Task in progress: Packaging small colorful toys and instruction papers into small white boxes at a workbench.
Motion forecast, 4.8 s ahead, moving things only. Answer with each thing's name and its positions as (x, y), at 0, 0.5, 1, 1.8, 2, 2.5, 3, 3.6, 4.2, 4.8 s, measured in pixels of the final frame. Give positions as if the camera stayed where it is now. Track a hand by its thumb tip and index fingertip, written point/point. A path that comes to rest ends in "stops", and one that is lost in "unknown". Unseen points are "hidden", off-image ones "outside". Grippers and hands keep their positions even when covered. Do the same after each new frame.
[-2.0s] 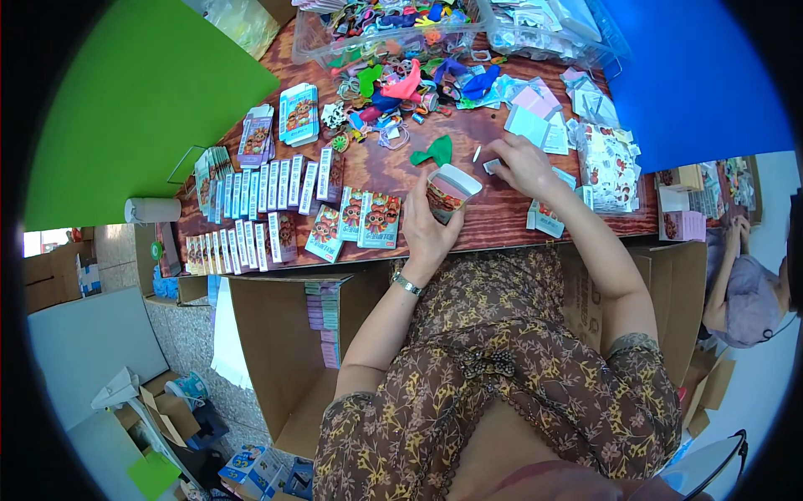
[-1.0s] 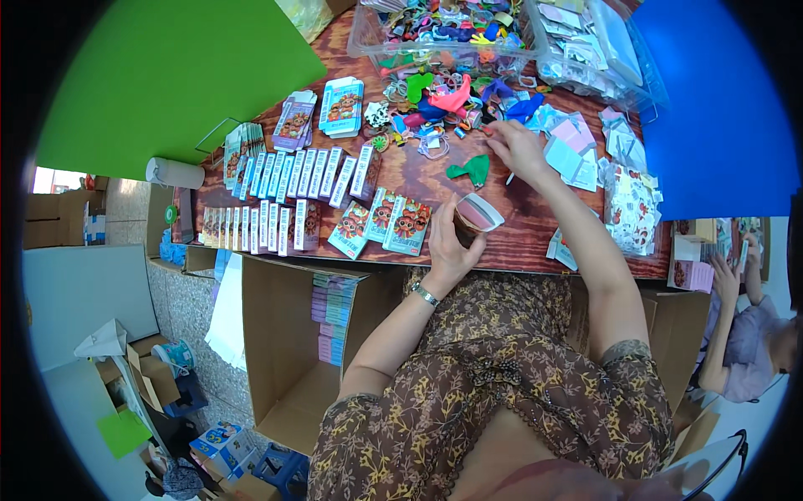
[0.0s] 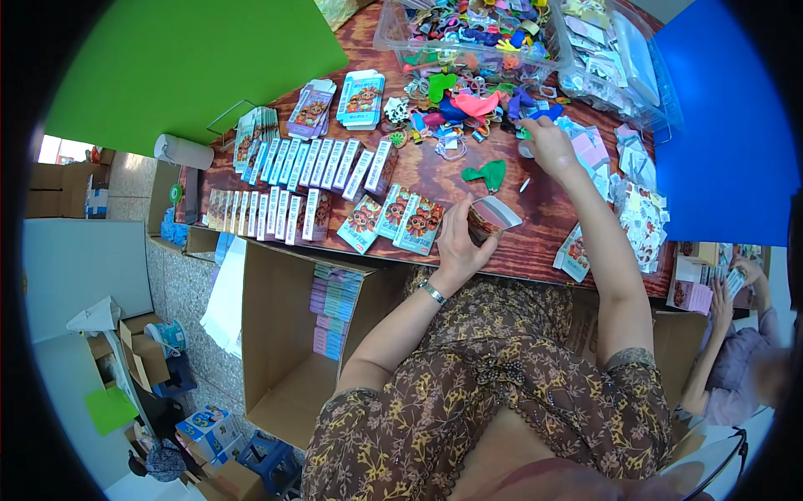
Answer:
turquoise cartoon box: (489, 219) (491, 216) (493, 214) (495, 214) (492, 212) (485, 212) (501, 227) (508, 224) (500, 224) (502, 227)
left hand: (495, 231)/(468, 194) (496, 228)/(469, 192) (497, 229)/(470, 193) (496, 227)/(469, 192) (496, 227)/(470, 189) (499, 226)/(459, 192) (489, 251)/(489, 229) (488, 234)/(491, 222) (485, 233)/(482, 214) (497, 239)/(496, 229)
right hand: (526, 141)/(521, 127) (489, 138)/(484, 130) (469, 156)/(464, 145) (495, 149)/(492, 140) (492, 196)/(491, 183) (509, 226)/(515, 204) (519, 237)/(513, 222) (526, 213)/(519, 210) (519, 238)/(507, 224) (519, 237)/(515, 223)

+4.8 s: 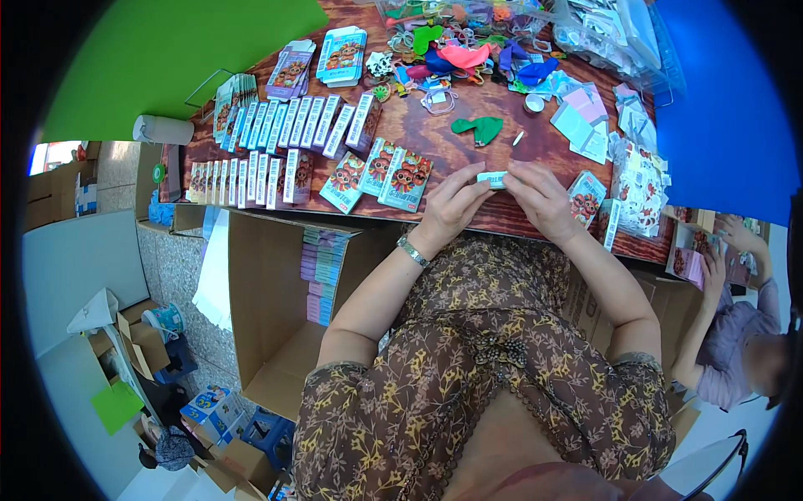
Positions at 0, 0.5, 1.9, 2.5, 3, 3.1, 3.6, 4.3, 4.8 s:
turquoise cartoon box: (493, 180) (497, 170) (432, 173) stops
turquoise cartoon box: (585, 198) (585, 198) (507, 174) (508, 164) (504, 155) (503, 155) (522, 169) stops
light blue paper card: (571, 124) (571, 124) (571, 124) (567, 125) (565, 139) (552, 149) (542, 172) hidden hidden
left hand: (489, 194)/(487, 183) (480, 176)/(481, 164) (517, 197)/(495, 145) (503, 185)/(489, 135) (496, 179)/(480, 129) (494, 178)/(479, 128) (499, 185)/(506, 138) (503, 192)/(500, 144) (499, 190)/(495, 143)
right hand: (512, 192)/(507, 176) (509, 178)/(506, 162) (519, 165)/(511, 150) (585, 128)/(586, 119) (586, 150)/(589, 143) (576, 153)/(577, 146) (543, 172)/(541, 162) (625, 166)/(637, 159) (623, 192)/(628, 178)

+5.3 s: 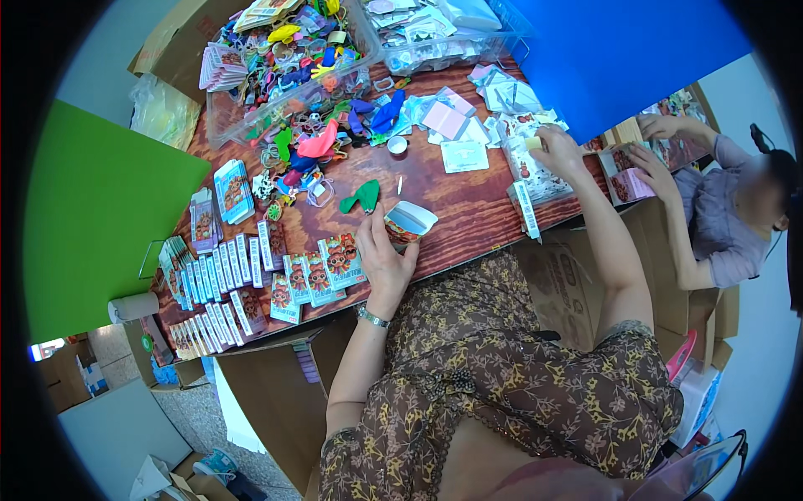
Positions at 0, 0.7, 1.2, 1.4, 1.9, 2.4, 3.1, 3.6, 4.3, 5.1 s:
turquoise cartoon box: (408, 223) (407, 218) (395, 221) (399, 225) (403, 228) (403, 228) (404, 227) (408, 228) (387, 213) (384, 217)
small yellow-backed sticker: (533, 144) (531, 113) hidden hidden hidden hidden hidden hidden hidden hidden
thin lilac loop toy: (320, 192) (320, 192) (320, 192) (320, 192) (320, 192) (319, 195) (322, 181) (322, 179) (373, 201) hidden
left hand: (410, 240)/(378, 205) (413, 236)/(379, 200) (409, 238)/(370, 207) (409, 240)/(366, 214) (413, 245)/(367, 216) (415, 247)/(368, 218) (418, 243)/(372, 215) (420, 245)/(373, 220) (409, 218)/(366, 208) (411, 222)/(351, 209)
right hand: (533, 147)/(538, 132) (527, 120)/(527, 119) (406, 225)/(398, 212) (398, 171)/(395, 161) (383, 138)/(376, 127) (334, 194)/(326, 180) (327, 162)/(315, 160) (327, 158)/(324, 155) (380, 181)/(381, 179) (416, 220)/(402, 205)

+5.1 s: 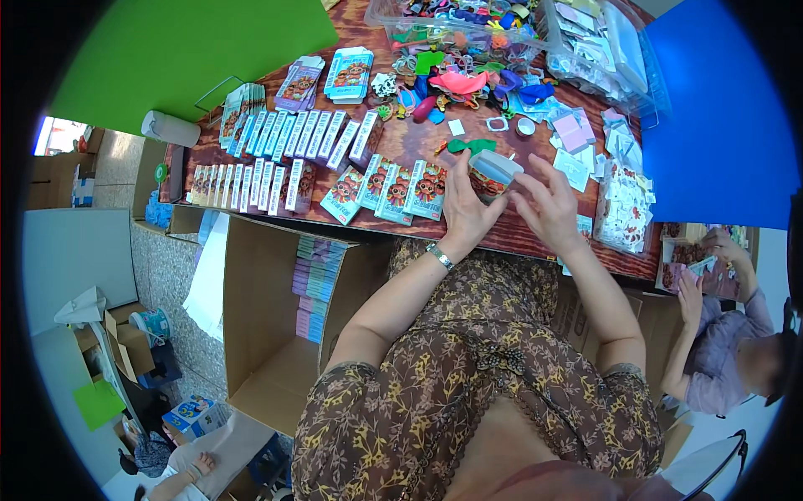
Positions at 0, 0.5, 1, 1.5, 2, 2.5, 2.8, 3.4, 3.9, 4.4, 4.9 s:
turquoise cartoon box: (491, 175) (508, 199) (501, 208) (500, 210) (497, 207) (503, 211) (504, 215) (448, 187) (452, 179) stops
turquoise cartoon box: (582, 232) (582, 232) (582, 232) (582, 232) (582, 232) (582, 232) (582, 232) (569, 240) (535, 229) (519, 204) (497, 179)
white instruction card: (571, 170) (571, 170) (571, 170) (571, 170) (571, 170) (571, 170) (571, 170) (571, 170) (571, 170) (569, 178) (541, 156)
left hand: (505, 194)/(466, 151) (493, 206)/(492, 179) (484, 221)/(489, 208) (488, 220)/(493, 209) (490, 217)/(485, 201) (490, 220)/(494, 208) (493, 223)/(496, 214) (438, 172)/(447, 160) (522, 245)/(529, 192) (504, 224)/(501, 175) (502, 199)/(471, 153)
right hand: (517, 194)/(518, 174) (523, 204)/(519, 187) (525, 213)/(515, 199) (518, 211)/(511, 203) (519, 223)/(506, 203) (527, 220)/(523, 204) (522, 223)/(517, 214) (560, 269)/(545, 211) (528, 263)/(523, 172) (566, 174)/(555, 152) (577, 169)/(575, 157)

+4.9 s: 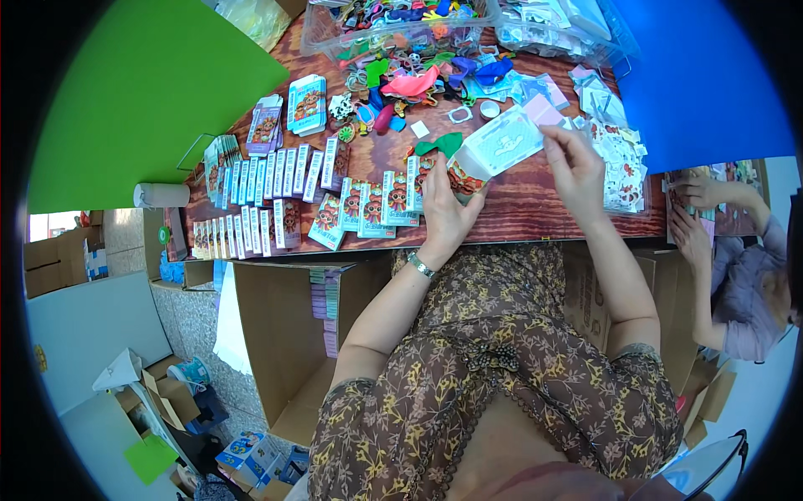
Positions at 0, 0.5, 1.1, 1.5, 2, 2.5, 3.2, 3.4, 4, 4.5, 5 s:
turquoise cartoon box: (465, 174) (463, 179) (490, 177) (530, 178) (548, 183) (552, 184) (504, 177) (477, 185) (448, 188) (448, 201) (454, 201)
green balloon: (442, 145) (442, 145) (442, 145) (442, 145) (442, 145) (442, 145) (442, 145) (442, 145) (442, 145) (442, 145) (467, 132)
white instruction card: (503, 140) (497, 150) (493, 161) (492, 175) hidden hidden hidden hidden hidden hidden hidden
small white cartoon sticker: hidden hidden hidden hidden hidden (606, 146) (517, 158) (500, 163) hidden hidden hidden
small orange toy: (408, 153) (408, 153) (408, 153) (408, 153) (408, 153) (408, 153) (408, 153) (408, 153) (408, 153) (408, 153) (449, 118)
left hand: (481, 190)/(438, 153) (481, 197)/(444, 154) (476, 198)/(456, 152) (479, 201)/(466, 160) (488, 205)/(480, 161) (492, 207)/(484, 161) (503, 198)/(493, 150) (497, 203)/(483, 154) (491, 208)/(459, 163) (498, 225)/(471, 179) (499, 221)/(474, 174)
right hand: (546, 143)/(542, 131) (541, 148)/(537, 136) (524, 167)/(518, 154) (539, 184)/(533, 166) (622, 174)/(627, 164) (605, 146)/(610, 138) (521, 157)/(526, 153) (507, 174)/(508, 166) (493, 153)/(480, 139) (442, 145)/(424, 134) (475, 121)/(464, 110)

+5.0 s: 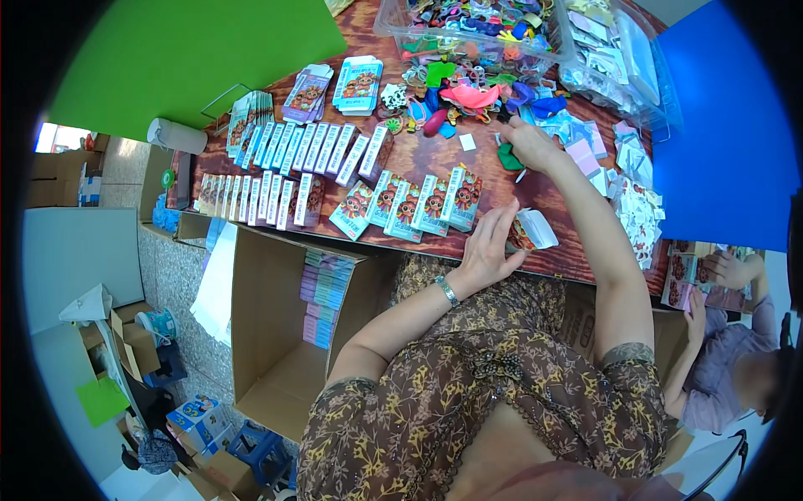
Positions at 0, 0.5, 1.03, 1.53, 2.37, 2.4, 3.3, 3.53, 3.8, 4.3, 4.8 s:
turquoise cartoon box: (529, 232) (526, 228) (528, 233) (521, 210) (518, 214) (518, 214) (525, 205) (528, 210) (534, 213) (533, 223) (525, 220)
green balloon: (508, 157) (489, 168) (477, 166) (537, 187) (521, 210) (521, 210) hidden hidden hidden (534, 226) hidden
left hand: (522, 249)/(515, 201) (520, 247)/(510, 199) (521, 253)/(511, 203) (521, 233)/(504, 186) (523, 236)/(521, 198) (523, 238)/(521, 200) (524, 225)/(502, 177) (529, 228)/(512, 190) (525, 234)/(521, 208) (515, 228)/(520, 217) (513, 228)/(510, 210)
right hand: (517, 148)/(510, 134) (507, 172)/(493, 150) (491, 178)/(480, 164) (544, 197)/(544, 178) (517, 156)/(511, 146) (518, 157)/(511, 146) (543, 222)/(545, 205) (537, 228)/(543, 209) (545, 228)/(542, 216) (552, 219)/(545, 217) (545, 238)/(538, 220)

